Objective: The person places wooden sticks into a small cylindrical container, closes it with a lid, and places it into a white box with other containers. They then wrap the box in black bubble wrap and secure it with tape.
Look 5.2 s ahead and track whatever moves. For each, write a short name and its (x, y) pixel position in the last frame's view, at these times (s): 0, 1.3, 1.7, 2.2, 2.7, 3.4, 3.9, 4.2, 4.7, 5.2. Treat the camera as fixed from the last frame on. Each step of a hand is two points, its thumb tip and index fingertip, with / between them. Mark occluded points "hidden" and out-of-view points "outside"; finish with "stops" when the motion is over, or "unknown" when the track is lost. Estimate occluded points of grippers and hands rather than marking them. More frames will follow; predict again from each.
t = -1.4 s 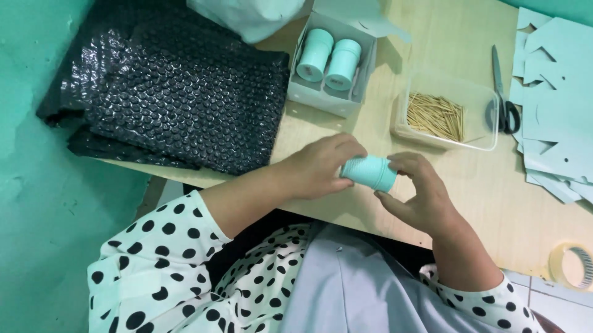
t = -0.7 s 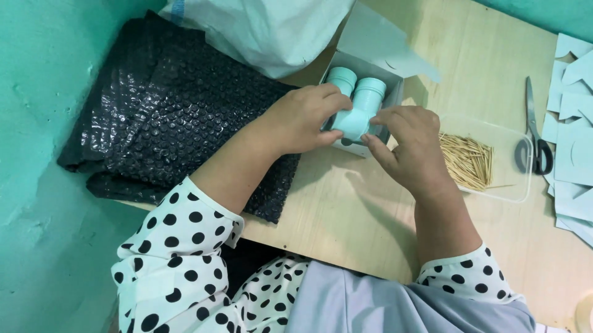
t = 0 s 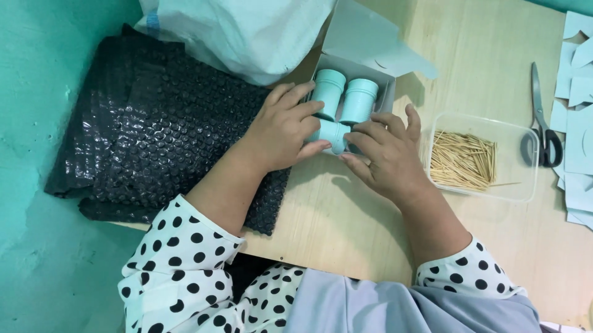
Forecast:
clear plastic tub of wooden sticks: (480, 158) (478, 163) (484, 111) (492, 67) (484, 60) stops
black bubble wrap sheet: (185, 134) (185, 134) (185, 134) (185, 134) (185, 134) (185, 134) (185, 134) (185, 134) (198, 142) (234, 180)
single wooden stick: (506, 184) (506, 184) (506, 184) (506, 184) (487, 200) hidden hidden hidden hidden hidden
left hand: (334, 145)/(316, 127) (421, 197)/(427, 194) (430, 142)/(442, 134) (434, 98)/(439, 79) (449, 145)/(454, 124) (454, 144)/(458, 114) (442, 135)/(448, 117) (399, 224)/(395, 208) (141, 195)/(94, 176) (146, 223)/(131, 213)
right hand: (342, 154)/(349, 137) (516, 208)/(514, 203) (543, 147)/(525, 140) (551, 100)/(540, 87) (449, 192)/(449, 190) (530, 60)/(536, 68) (455, 118)/(473, 97) (406, 177)/(410, 157) (276, 208)/(255, 197) (273, 276)/(261, 267)

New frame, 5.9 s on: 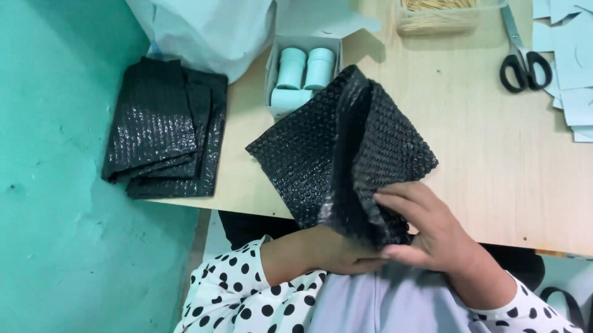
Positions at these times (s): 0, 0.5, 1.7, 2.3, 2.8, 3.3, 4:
black bubble wrap sheet: (343, 155) (441, 145) (561, 194) (538, 80) (492, 65) (569, 63) (539, 100)
left hand: (383, 265)/(392, 258) (304, 151)/(289, 115) (389, 191)/(407, 170) outside (512, 66)/(496, 62) (427, 141)/(412, 105) (402, 110)/(378, 65)
right hand: (383, 252)/(377, 197) (467, 216)/(461, 194) unknown

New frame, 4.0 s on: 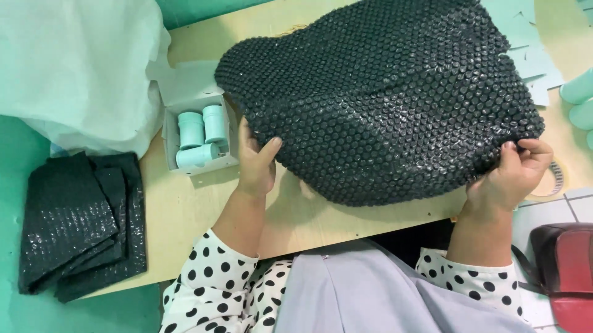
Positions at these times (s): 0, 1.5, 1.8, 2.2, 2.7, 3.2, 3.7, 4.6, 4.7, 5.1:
mint cylindrical container: (196, 156) (196, 156) (196, 156) (196, 156) (196, 156) (196, 156) (192, 159) (198, 172) (196, 177) (166, 237)
white cardboard box: (199, 136) (199, 136) (199, 136) (199, 136) (199, 136) (199, 136) (191, 138) (201, 155) (201, 158) (170, 210)
black bubble wrap sheet: (380, 104) (317, 165) (320, 163) (337, 149) (282, 170) (339, 151) (296, 155) (339, 146) (337, 148) (325, 152)
left hand: (279, 141)/(253, 109) (233, 185)/(229, 170) (238, 181)/(208, 160) (195, 181)/(176, 165) (223, 180)/(212, 161) (281, 194)/(268, 163) (181, 152)/(158, 135) (156, 169)/(162, 159) (155, 178)/(160, 167) (116, 235)/(119, 219)
right hand: (506, 150)/(525, 148) (457, 187)/(484, 170) (328, 200)/(322, 158) (331, 208)/(328, 170) (303, 162)/(310, 124) (380, 99)/(392, 90) (215, 144)/(202, 125) (256, 148)/(254, 128) (249, 142)/(241, 125) (223, 169)/(217, 146)

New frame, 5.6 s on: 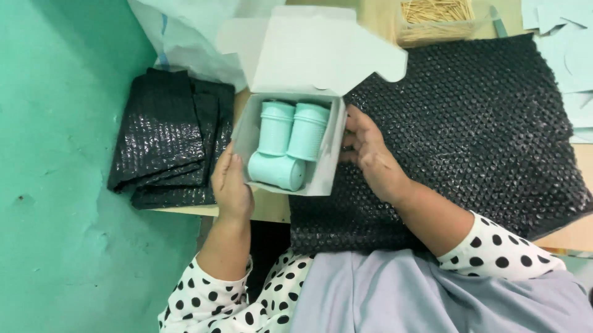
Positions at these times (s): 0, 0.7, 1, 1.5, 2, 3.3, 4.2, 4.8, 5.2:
mint cylindrical container: (276, 172) (407, 190) (421, 179) (408, 157) (406, 163) (390, 163) stops
white cardboard box: (287, 145) (420, 163) (434, 153) (422, 132) (418, 136) (404, 134) (399, 139) (392, 145) (398, 140)
black bubble wrap sheet: (440, 148) (453, 154) (426, 145) (410, 138) (410, 139) (396, 139) stops
left hand: (237, 156)/(241, 137) (374, 197)/(367, 158) (354, 200)/(352, 162) (345, 156)/(353, 130) (376, 174)/(375, 139) (376, 54)/(373, 40) (380, 129)/(383, 88) (373, 141)/(379, 105) (371, 141)/(380, 105)
right hand: (364, 155)/(348, 105) (457, 172)/(465, 129) (471, 160)/(464, 117) (453, 133)/(453, 96) (454, 138)/(453, 104) (508, 79)/(500, 64) (483, 133)/(515, 93) (474, 134)/(489, 108) (481, 122)/(490, 98)

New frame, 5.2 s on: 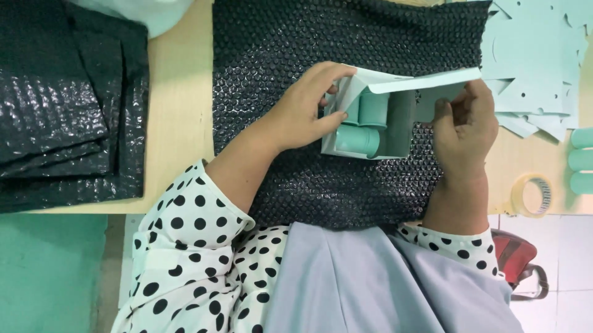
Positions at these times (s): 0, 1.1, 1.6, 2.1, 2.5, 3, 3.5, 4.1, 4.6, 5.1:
white cardboard box: (371, 117) (379, 114) (371, 112) (369, 116) (360, 114) (366, 109) (368, 107) (369, 99) (363, 97) (356, 96)
black bubble wrap sheet: (345, 111) (345, 111) (345, 111) (345, 111) (345, 111) (345, 111) (345, 111) (345, 111) (358, 100) (356, 98)
left hand: (341, 116)/(354, 74) (338, 140)/(357, 105) (349, 148)/(350, 143) (356, 163)/(366, 117) (337, 168)/(346, 79) (332, 158)/(345, 85) (328, 157)/(343, 84) (195, 223)/(198, 222) (244, 211)/(261, 219) (241, 216)/(251, 208)
right hand: (447, 102)/(462, 78) (415, 149)/(421, 124) (405, 148)/(402, 140) (386, 158)/(396, 140) (381, 158)/(408, 131) (386, 151)/(403, 129) (378, 153)/(405, 126) (379, 151)/(411, 122) (370, 154)/(404, 122) (382, 155)/(402, 116)

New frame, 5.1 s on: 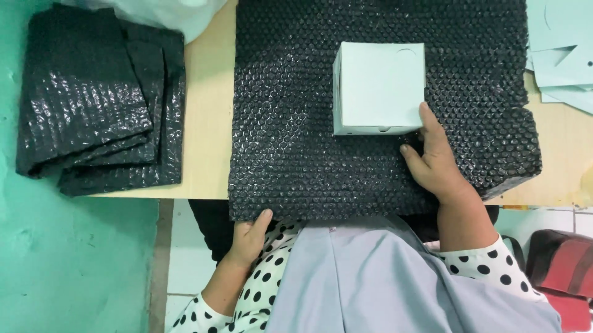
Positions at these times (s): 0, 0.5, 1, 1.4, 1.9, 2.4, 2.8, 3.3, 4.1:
black bubble wrap sheet: (382, 93) (380, 105) (419, 111) (422, 112) (422, 118) (402, 116) (406, 119) (407, 115) (386, 107)
left hand: (267, 207)/(277, 200) (288, 211)/(286, 195) (313, 170)/(314, 137) (366, 91)/(365, 53) (406, 116)/(401, 67) (392, 118)/(396, 70) (391, 118)/(399, 77) (405, 126)/(410, 82) (393, 106)/(381, 79)
right hand: (408, 147)/(427, 105) (415, 156)/(438, 128) (368, 193)/(370, 180) (375, 214)/(372, 207) (379, 218)/(375, 209) (519, 218)/(560, 206) (471, 192)/(513, 183) (468, 207)/(471, 200) (351, 210)/(350, 209)

